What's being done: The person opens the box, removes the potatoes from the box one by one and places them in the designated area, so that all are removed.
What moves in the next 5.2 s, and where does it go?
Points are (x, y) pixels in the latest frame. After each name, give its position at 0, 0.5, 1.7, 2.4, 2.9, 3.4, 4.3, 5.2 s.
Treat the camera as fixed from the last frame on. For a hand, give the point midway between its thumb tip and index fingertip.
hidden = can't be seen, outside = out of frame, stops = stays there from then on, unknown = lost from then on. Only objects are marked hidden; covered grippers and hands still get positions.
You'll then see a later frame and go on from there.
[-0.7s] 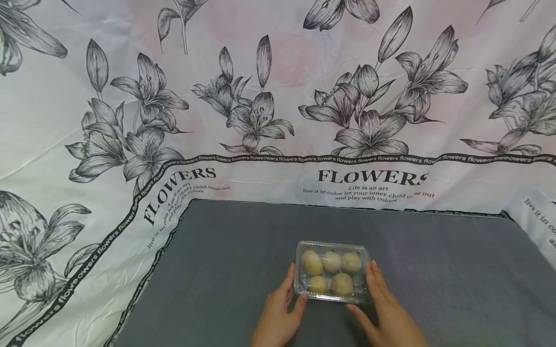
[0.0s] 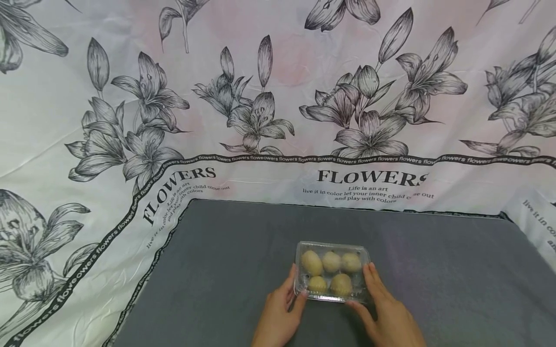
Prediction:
right hand: (358, 280) (358, 281) (360, 279) (359, 269) (365, 262) (372, 250) (376, 237) (377, 227)

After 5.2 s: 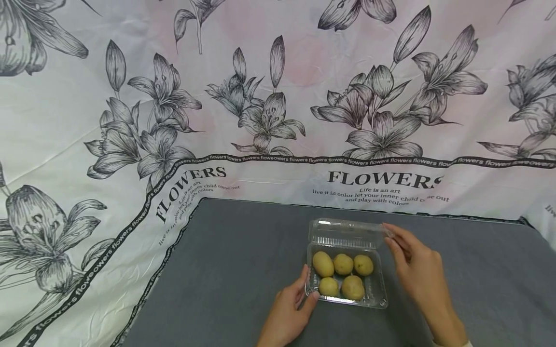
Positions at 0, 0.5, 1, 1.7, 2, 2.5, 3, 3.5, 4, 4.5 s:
right hand: (389, 230) (385, 227) (382, 226) (379, 229) (379, 228) (377, 230) (376, 231) stops

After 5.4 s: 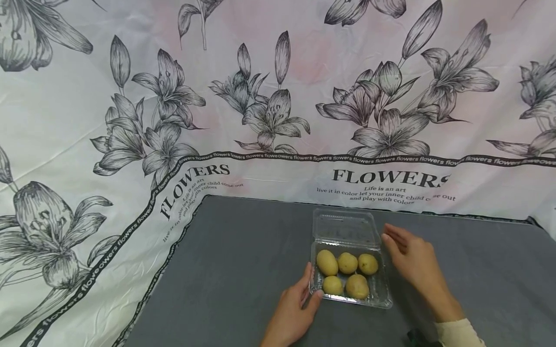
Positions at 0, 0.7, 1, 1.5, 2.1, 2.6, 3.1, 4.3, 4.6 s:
large brownish-yellow potato: (357, 286) (357, 286) (357, 286) (357, 286) (357, 286) (357, 287) (356, 288) (361, 280) (366, 275)
right hand: (387, 229) (367, 254) (365, 270) (363, 278) (356, 283) (356, 285) (357, 289) (369, 280) (377, 278)

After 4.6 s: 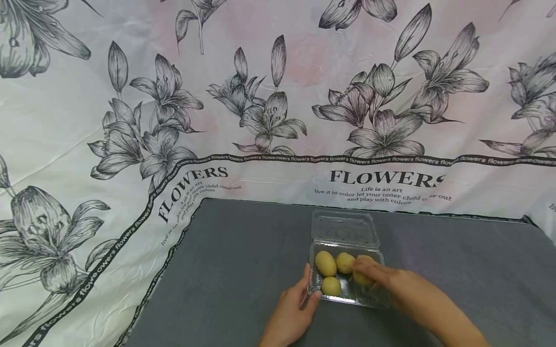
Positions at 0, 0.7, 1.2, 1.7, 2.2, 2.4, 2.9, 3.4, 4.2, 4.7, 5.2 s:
large brownish-yellow potato: (364, 275) (379, 262) (392, 256) (401, 255) (405, 256) (406, 256) (404, 257) (404, 258) (404, 261) stops
right hand: (375, 277) (392, 266) (397, 259) (402, 255) (405, 255) (405, 255) (403, 255) (403, 257) (403, 259) (390, 255) (363, 267)

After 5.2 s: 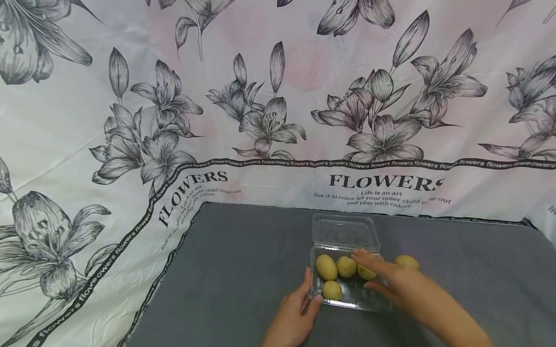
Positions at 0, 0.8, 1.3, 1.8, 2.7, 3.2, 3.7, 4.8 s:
small round yellow potato: (331, 290) (331, 290) (331, 290) (331, 290) (330, 293) (331, 291) (332, 290) (358, 267)
right hand: (363, 271) (343, 282) (348, 282) (342, 282) (330, 291) unknown

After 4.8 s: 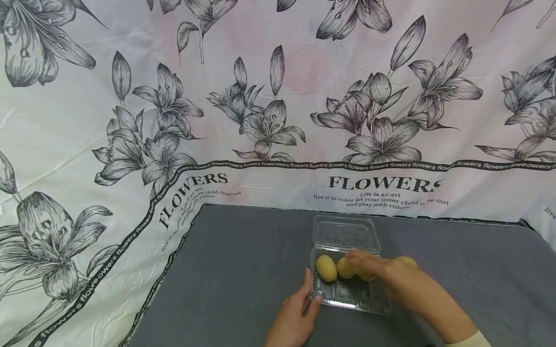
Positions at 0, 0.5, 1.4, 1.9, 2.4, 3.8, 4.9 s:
small round yellow potato: (358, 267) (378, 261) (408, 254) (422, 254) (432, 261) (433, 267) (432, 268)
right hand: (370, 265) (386, 262) (415, 256) (423, 254) (429, 259) (431, 265) (431, 267)

